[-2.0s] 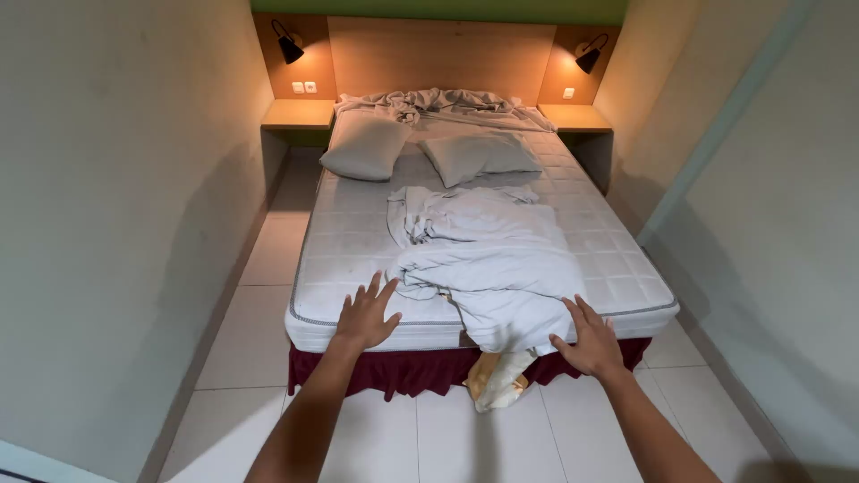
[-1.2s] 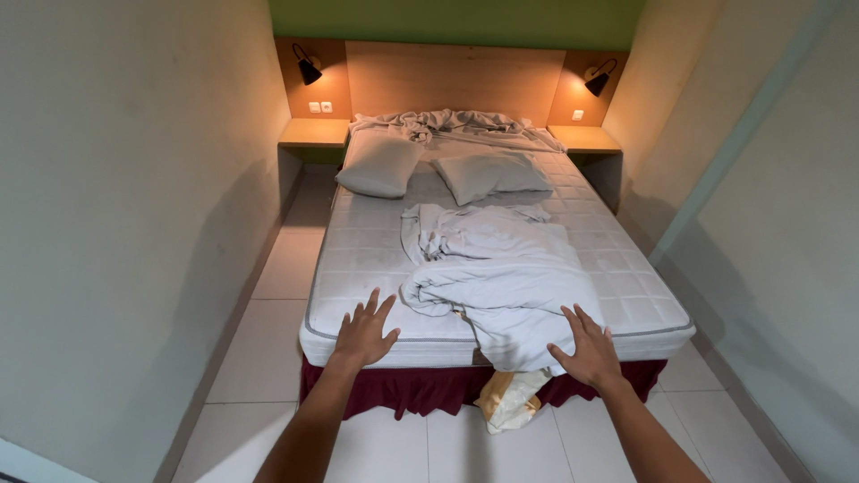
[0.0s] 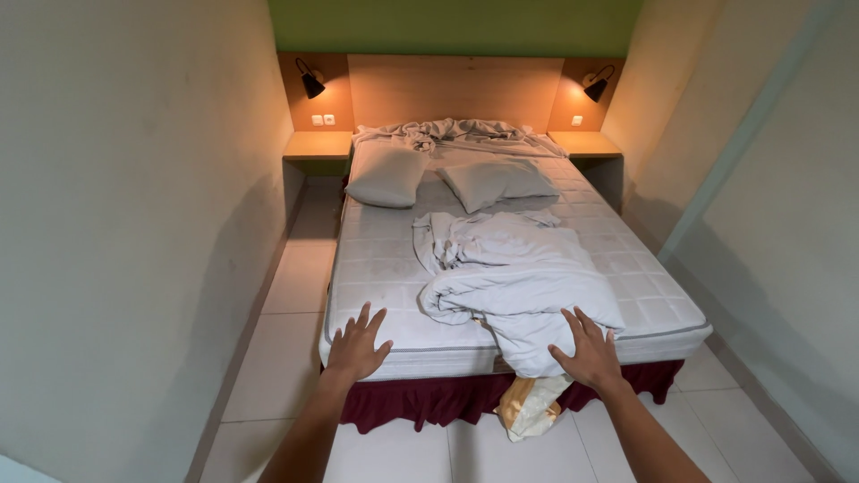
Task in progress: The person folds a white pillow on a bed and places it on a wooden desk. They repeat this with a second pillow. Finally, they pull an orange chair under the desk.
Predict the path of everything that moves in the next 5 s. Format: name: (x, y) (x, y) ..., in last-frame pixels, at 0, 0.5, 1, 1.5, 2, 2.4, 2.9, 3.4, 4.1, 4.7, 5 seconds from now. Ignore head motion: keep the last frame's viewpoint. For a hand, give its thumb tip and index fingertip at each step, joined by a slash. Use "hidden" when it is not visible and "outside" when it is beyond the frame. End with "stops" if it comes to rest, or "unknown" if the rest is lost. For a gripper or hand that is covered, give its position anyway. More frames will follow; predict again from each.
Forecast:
left hand: (389, 344)/(382, 310) (430, 335)/(422, 303) (504, 326)/(490, 295) (556, 323)/(539, 291) (579, 295)/(565, 265) (573, 266)/(559, 240) (571, 253)/(557, 230) (593, 244)/(579, 221) (642, 238)/(622, 218) (634, 208)/(616, 194) (631, 195)/(614, 183)
right hand: (550, 349)/(565, 310) (583, 348)/(597, 311) (665, 345)/(674, 307) (727, 341)/(736, 305) (754, 325)/(765, 292) (737, 284)/(747, 255) (724, 266)/(732, 239) (738, 247)/(744, 221) (757, 234)/(761, 208) (738, 195)/(737, 174) (727, 183)/(728, 165)

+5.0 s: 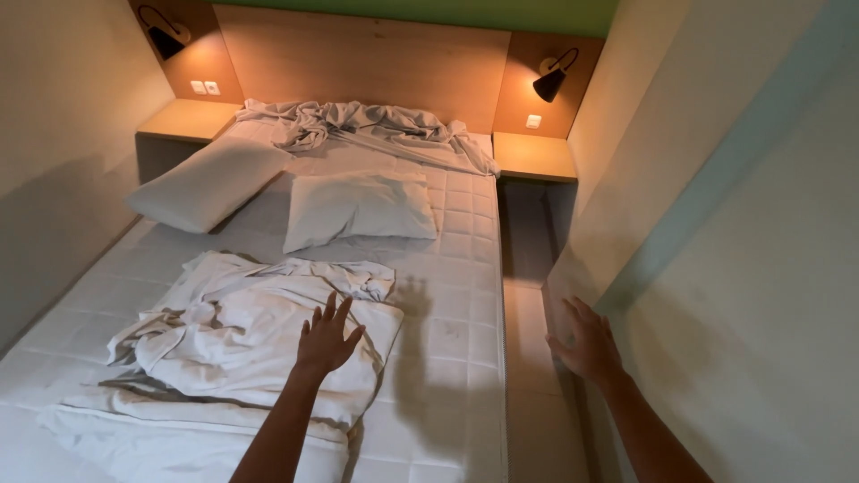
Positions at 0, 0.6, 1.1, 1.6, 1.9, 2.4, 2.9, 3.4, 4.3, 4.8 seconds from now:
left hand: (362, 331)/(348, 298) (411, 306)/(388, 280) (445, 309)/(415, 286) (437, 286)/(411, 267) (419, 262)/(394, 245) (413, 235)/(388, 223) (420, 215)/(395, 210) (408, 215)/(384, 211) (389, 208)/(369, 208) (378, 212)/(360, 213)
right hand: (548, 338)/(565, 300) (575, 289)/(578, 254) (592, 260)/(591, 227) (565, 232)/(561, 202) (538, 209)/(534, 181) (517, 187)/(510, 165) (484, 172)/(474, 153) (458, 164)/(449, 146) (436, 171)/(420, 159) (407, 183)/(391, 175)

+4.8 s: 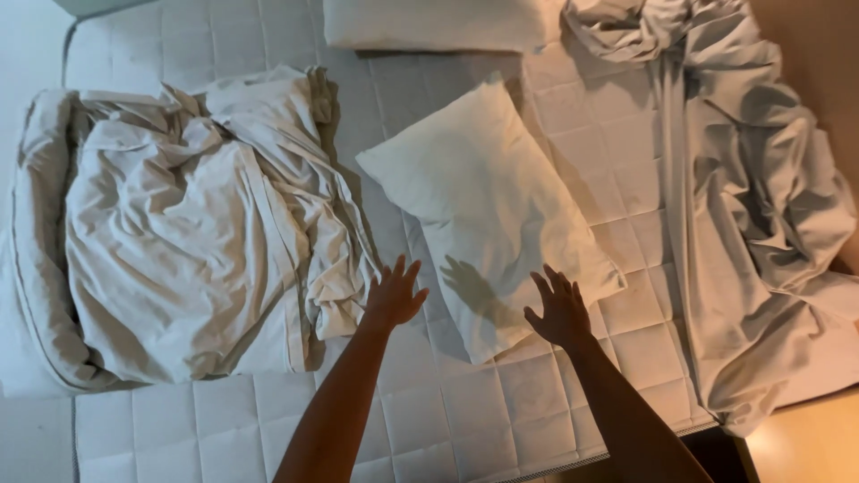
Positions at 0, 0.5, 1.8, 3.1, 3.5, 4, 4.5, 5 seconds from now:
white pillow: (487, 219) (487, 219) (476, 232) (473, 245) (470, 242) (477, 243) (486, 248) (519, 244)
left hand: (425, 292)/(416, 260) (458, 245)/(462, 208) (465, 282)/(464, 263) (475, 244)/(468, 217) (473, 245)/(464, 223) (477, 252)/(472, 225) (482, 248)/(483, 212) (487, 234)/(512, 204)
right hand: (525, 310)/(534, 271) (478, 271)/(508, 230) (509, 294)/(503, 263) (492, 258)/(516, 231) (499, 233)/(522, 210) (495, 242)/(511, 215) (525, 252)/(524, 223) (542, 275)/(528, 236)

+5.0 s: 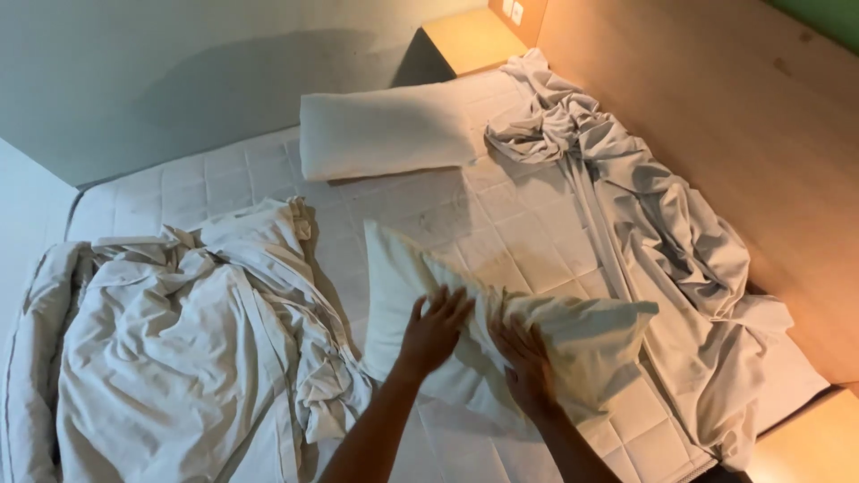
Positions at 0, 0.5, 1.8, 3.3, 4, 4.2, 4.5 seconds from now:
white pillow: (486, 335) (497, 405) (479, 427) (495, 440) (489, 440) (486, 435) (493, 434)
left hand: (455, 331)/(472, 299) (474, 384)/(473, 342) (386, 449)/(381, 410) (488, 482)/(509, 464) (447, 461)/(452, 432) (447, 471)/(445, 448) (470, 465)/(475, 425)
right hand: (513, 362)/(491, 326) (518, 471)/(498, 438) (526, 433)/(545, 394) (507, 454)/(507, 412) outside/(471, 432) (490, 478)/(479, 429) (492, 477)/(482, 439)

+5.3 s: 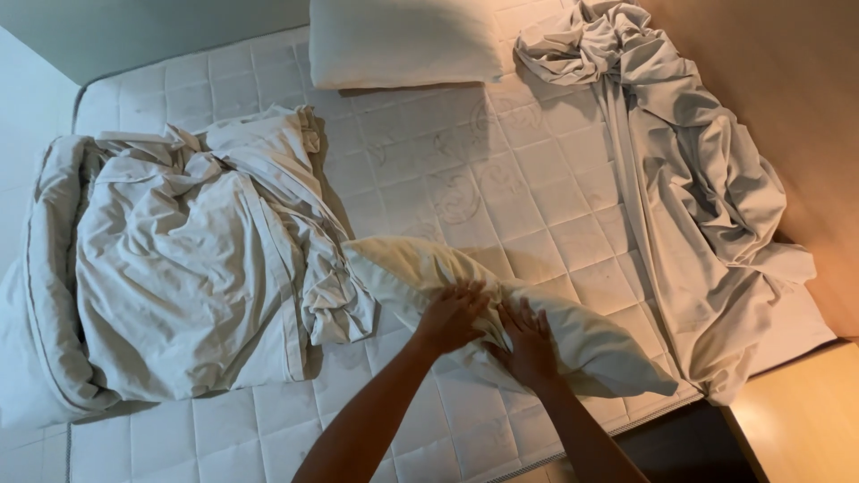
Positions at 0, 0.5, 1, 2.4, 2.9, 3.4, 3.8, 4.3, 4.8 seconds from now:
white pillow: (501, 319) (498, 322) (491, 319) (492, 328) (488, 331) (486, 330) (474, 335) (417, 394) outside
left hand: (483, 335)/(487, 295) (475, 338)/(476, 294) (467, 319)/(473, 301) (474, 363)/(479, 308) (467, 352)/(472, 311) (465, 334)/(474, 311) (452, 325)/(462, 308) (383, 377)/(401, 350) outside
right hand: (485, 347)/(500, 304) (488, 359)/(496, 310) (491, 342)/(482, 314) (492, 375)/(495, 302) (489, 359)/(490, 308) (508, 353)/(494, 316) (494, 342)/(488, 305) (450, 408)/(432, 359) outside

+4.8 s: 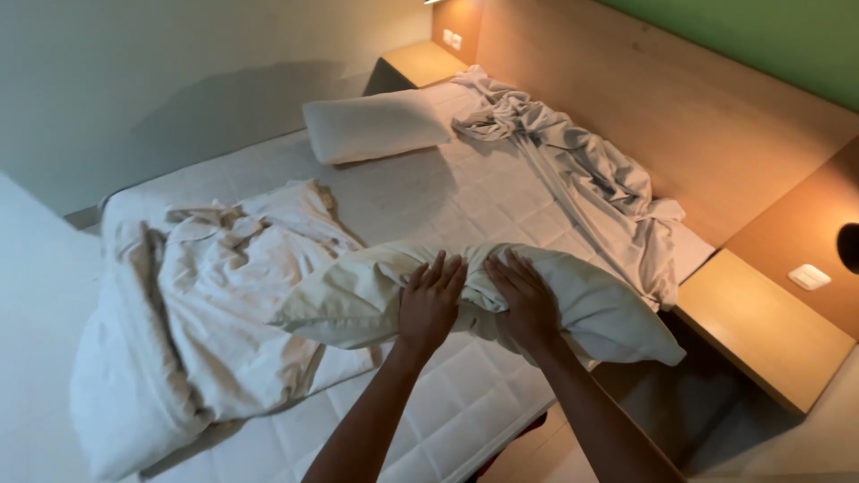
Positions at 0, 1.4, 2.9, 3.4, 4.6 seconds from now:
white pillow: (479, 298) outside outside outside hidden
left hand: (452, 288)/(462, 260) outside outside outside unknown
right hand: (502, 300)/(485, 263) outside outside outside unknown

